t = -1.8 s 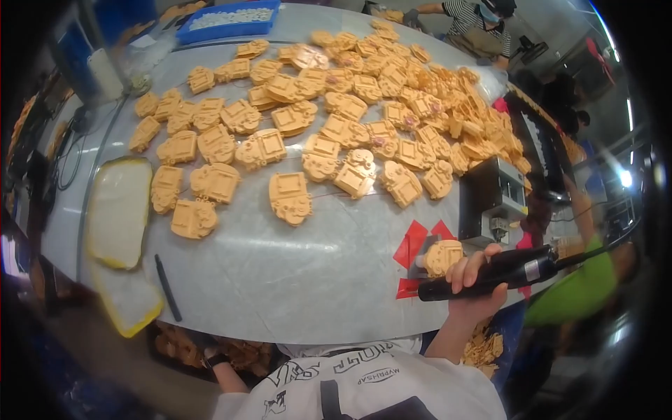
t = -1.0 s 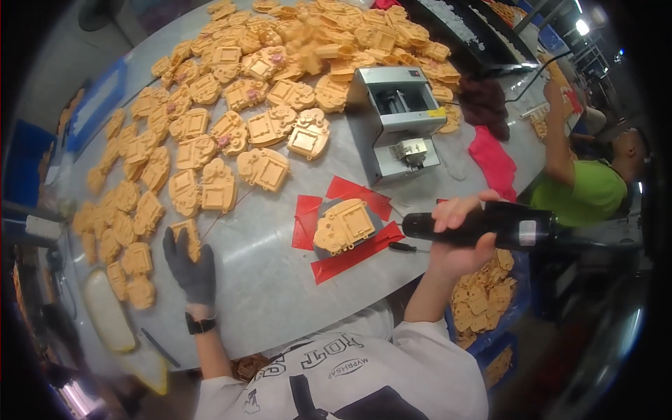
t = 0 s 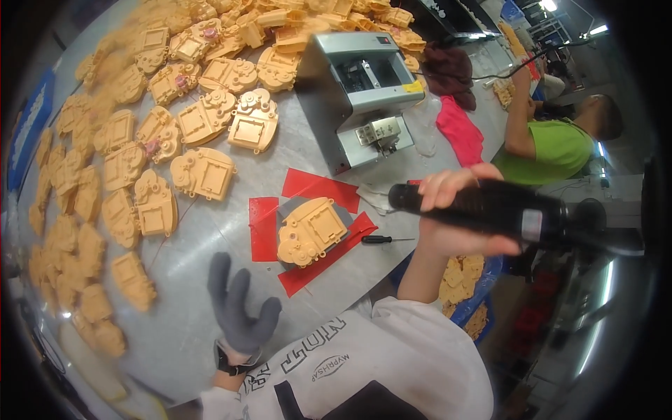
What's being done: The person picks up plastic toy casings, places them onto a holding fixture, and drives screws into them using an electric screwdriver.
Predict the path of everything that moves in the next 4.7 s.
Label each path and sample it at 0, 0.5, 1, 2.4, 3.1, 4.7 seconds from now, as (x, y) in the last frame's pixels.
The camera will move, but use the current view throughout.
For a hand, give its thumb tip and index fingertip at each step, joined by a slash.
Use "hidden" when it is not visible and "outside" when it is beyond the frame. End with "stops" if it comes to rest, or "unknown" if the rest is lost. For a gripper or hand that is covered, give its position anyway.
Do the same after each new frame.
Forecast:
black electric screwdriver: (481, 208) (447, 174) (447, 253) (431, 270) (405, 285) (475, 119)
left hand: (266, 299)/(239, 271) (254, 291)/(237, 265) (303, 292)/(287, 261) (308, 293)/(303, 274) (310, 267)/(291, 229) (299, 263)/(268, 232)
right hand: (515, 261)/(477, 164) (480, 196)/(437, 145) (524, 278)/(480, 209) (507, 294)/(440, 249) (448, 344)/(373, 261) (525, 131)/(481, 92)

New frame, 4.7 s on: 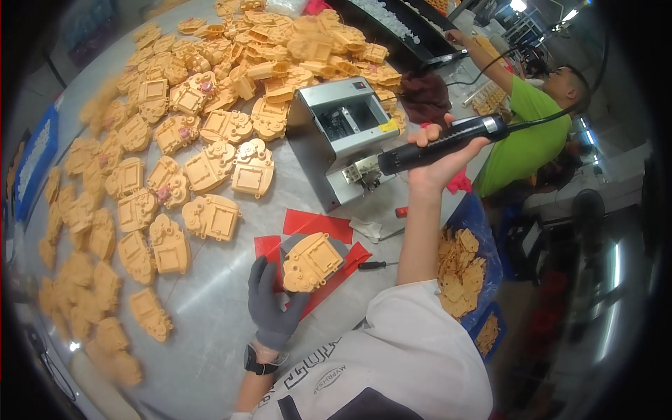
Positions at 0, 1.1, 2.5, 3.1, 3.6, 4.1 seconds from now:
black electric screwdriver: (443, 144) (489, 159) (481, 151) (462, 130) (436, 122) (417, 114)
left hand: (301, 292)/(272, 266) (358, 174)/(355, 169) (359, 179)/(354, 173) (310, 250)/(302, 229) (300, 268)/(295, 248) (298, 270)/(296, 251)
right hand: (490, 146)/(446, 118) (542, 175)/(512, 123) (538, 163)/(504, 110) (518, 157)/(459, 94) (488, 141)/(416, 92) (455, 122)/(399, 101)

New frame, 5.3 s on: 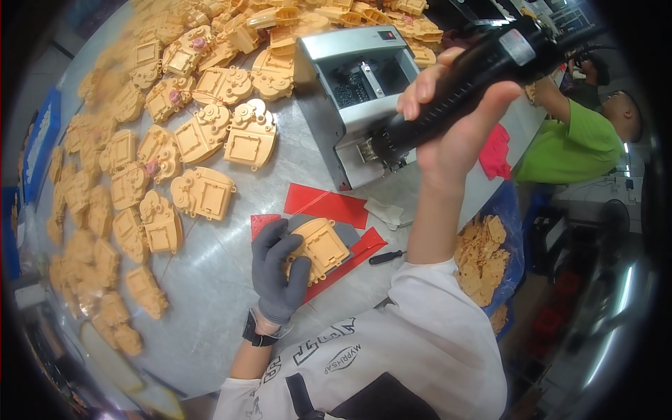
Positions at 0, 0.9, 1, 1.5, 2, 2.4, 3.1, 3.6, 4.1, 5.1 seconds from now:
black electric screwdriver: (465, 88) (485, 101) (494, 107) (487, 100) (470, 90) (472, 90) (469, 88) (473, 92) (478, 96) (488, 100)
right hand: (535, 113)/(443, 58) (556, 134)/(477, 68) (564, 141)/(488, 70) (557, 131)/(479, 66) (538, 110)/(451, 60) (543, 107)/(459, 63) (537, 99)/(456, 63) unknown

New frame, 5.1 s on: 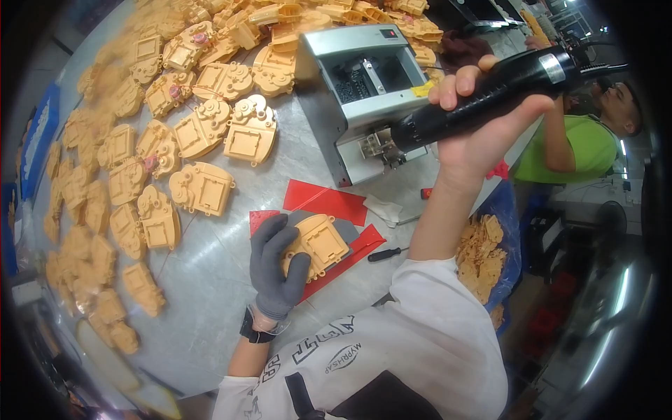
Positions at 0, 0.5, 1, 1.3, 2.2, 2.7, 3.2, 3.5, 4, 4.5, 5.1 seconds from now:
black electric screwdriver: (487, 99) (491, 100) (493, 102) (494, 107) (522, 233) (502, 148) (515, 183) (481, 126) (450, 273) (424, 296) (425, 294)
right hand: (557, 121)/(483, 66) (563, 132)/(486, 68) (565, 138)/(492, 70) (566, 152)/(491, 72) (581, 297)/(570, 171) (548, 181)/(492, 96) (564, 239)/(524, 120) (524, 156)/(467, 85) (513, 323)/(449, 224) (504, 341)/(421, 259) (508, 334)/(432, 247)

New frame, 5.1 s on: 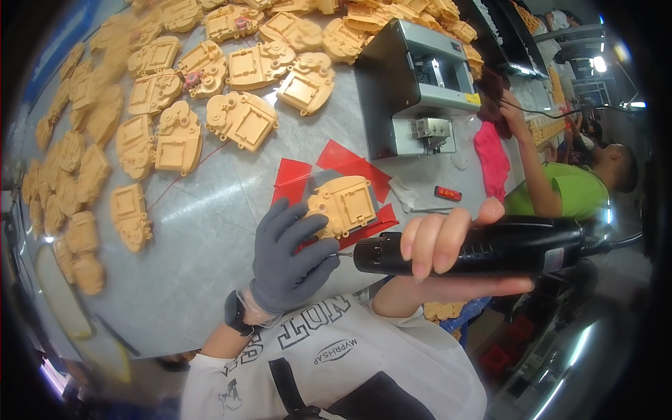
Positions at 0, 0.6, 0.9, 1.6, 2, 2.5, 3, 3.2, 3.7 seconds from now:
black electric screwdriver: (470, 249) (469, 247) (470, 248) (486, 254) (472, 252) (462, 246) (468, 220) (527, 189) (500, 236)
left hand: (328, 260)/(332, 244) (329, 260)/(336, 243) (332, 261)/(337, 246) (334, 253)/(329, 211) (324, 246)/(323, 204) (323, 246)/(321, 206) stops
right hand: (527, 297)/(493, 198) (526, 290)/(501, 195) (527, 292)/(499, 197) (528, 305)/(512, 205) (496, 318)/(481, 209) (467, 319)/(449, 217) (500, 274)/(459, 192) (564, 225)/(537, 150) (536, 298)/(519, 188)

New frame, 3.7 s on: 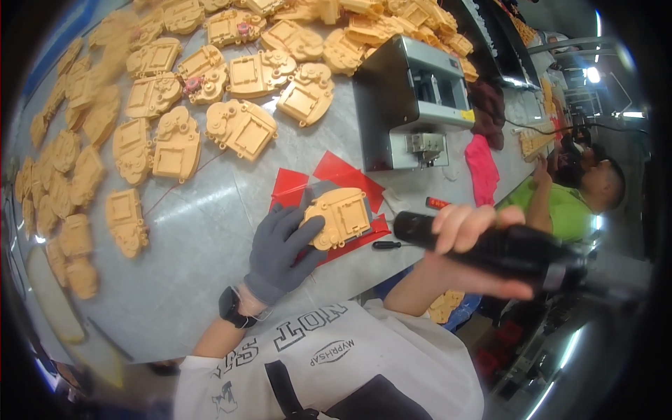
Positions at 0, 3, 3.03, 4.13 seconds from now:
black electric screwdriver: (488, 248) (480, 260) (480, 258) (499, 238)
tan plastic toy casing: hidden (306, 291) (319, 286) (337, 219)
left hand: (318, 252)/(319, 221) (282, 305)/(294, 271) (304, 313)/(330, 280) (316, 262)/(312, 226)
right hand: (523, 304)/(508, 204) (514, 280)/(498, 236) (512, 279)/(496, 235) (523, 290)/(513, 203)

